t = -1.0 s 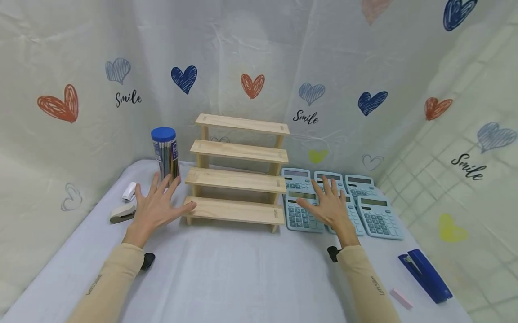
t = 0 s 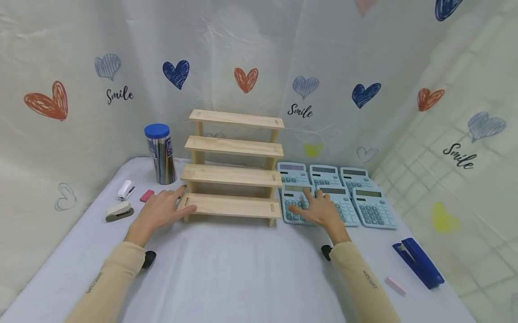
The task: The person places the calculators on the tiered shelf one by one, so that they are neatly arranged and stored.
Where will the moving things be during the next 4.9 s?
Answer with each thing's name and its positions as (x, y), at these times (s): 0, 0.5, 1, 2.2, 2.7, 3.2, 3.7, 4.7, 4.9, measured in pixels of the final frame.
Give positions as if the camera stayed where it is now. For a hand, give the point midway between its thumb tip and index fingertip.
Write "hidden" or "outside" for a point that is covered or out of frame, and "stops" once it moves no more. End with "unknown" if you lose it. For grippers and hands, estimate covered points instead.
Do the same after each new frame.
light blue calculator: (299, 205) (297, 203) (298, 204) (268, 116) (251, 116) (227, 110) (217, 109) stops
right hand: (304, 197) (298, 200) (299, 201) (272, 122) (252, 121) (226, 115) (218, 112) (309, 164) (325, 181)

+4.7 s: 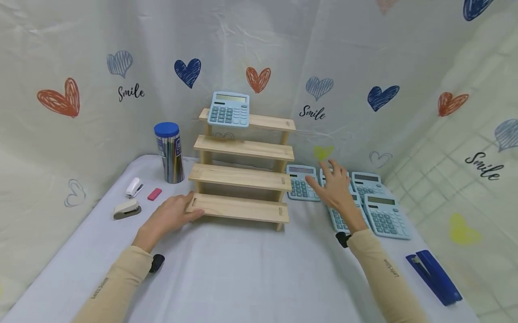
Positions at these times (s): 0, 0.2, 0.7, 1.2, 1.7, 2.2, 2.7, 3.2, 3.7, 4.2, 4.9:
light blue calculator: (345, 213) (345, 213) (347, 211) (338, 211) (338, 206) (324, 153) (293, 123) (274, 116) (268, 114) stops
right hand: (320, 168) (336, 186) (341, 205) (333, 208) (333, 201) (323, 151) (293, 121) (277, 112) (271, 110) (290, 113) (335, 166)

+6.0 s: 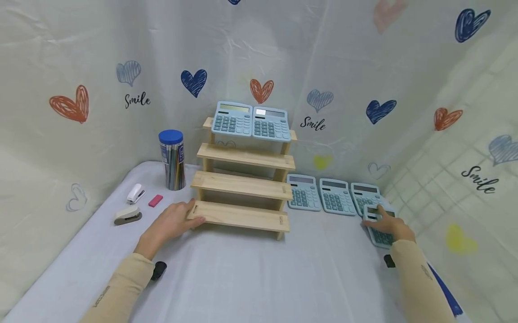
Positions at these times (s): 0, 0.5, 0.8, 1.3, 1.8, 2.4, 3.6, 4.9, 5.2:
light blue calculator: (383, 225) (374, 215) (352, 192) (302, 169) (276, 167) (265, 158) (228, 148) stops
right hand: (379, 213) (378, 203) (355, 182) (304, 164) (276, 162) (265, 151) (233, 153) (309, 187) (304, 189)

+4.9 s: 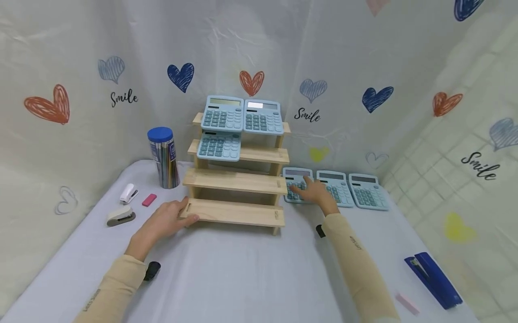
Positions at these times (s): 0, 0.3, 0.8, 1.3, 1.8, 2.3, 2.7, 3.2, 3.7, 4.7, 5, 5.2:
light blue calculator: (299, 185) (298, 185) (298, 186) (314, 165) (278, 164) (263, 155) (260, 150) stops
right hand: (305, 180) (300, 183) (299, 182) (314, 164) (283, 166) (266, 156) (262, 148) (261, 146) (287, 150) (333, 186) (331, 188) (329, 191)

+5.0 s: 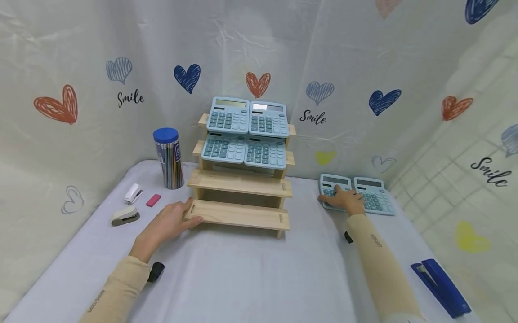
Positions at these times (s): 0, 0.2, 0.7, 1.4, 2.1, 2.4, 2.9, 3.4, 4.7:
light blue calculator: (337, 192) (335, 196) (321, 196) (280, 199) (254, 185) (237, 184) (219, 178) stops
right hand: (336, 191) (333, 194) (325, 191) (287, 200) (256, 183) (240, 187) (224, 179) (238, 186) (370, 196)

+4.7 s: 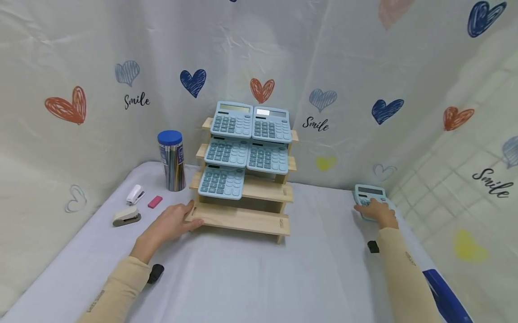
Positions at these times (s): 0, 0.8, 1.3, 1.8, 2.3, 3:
light blue calculator: (374, 203) (370, 205) (343, 202) (314, 195) (277, 200) (263, 186)
right hand: (371, 203) (371, 206) (349, 203) (321, 200) (285, 207) (267, 184)

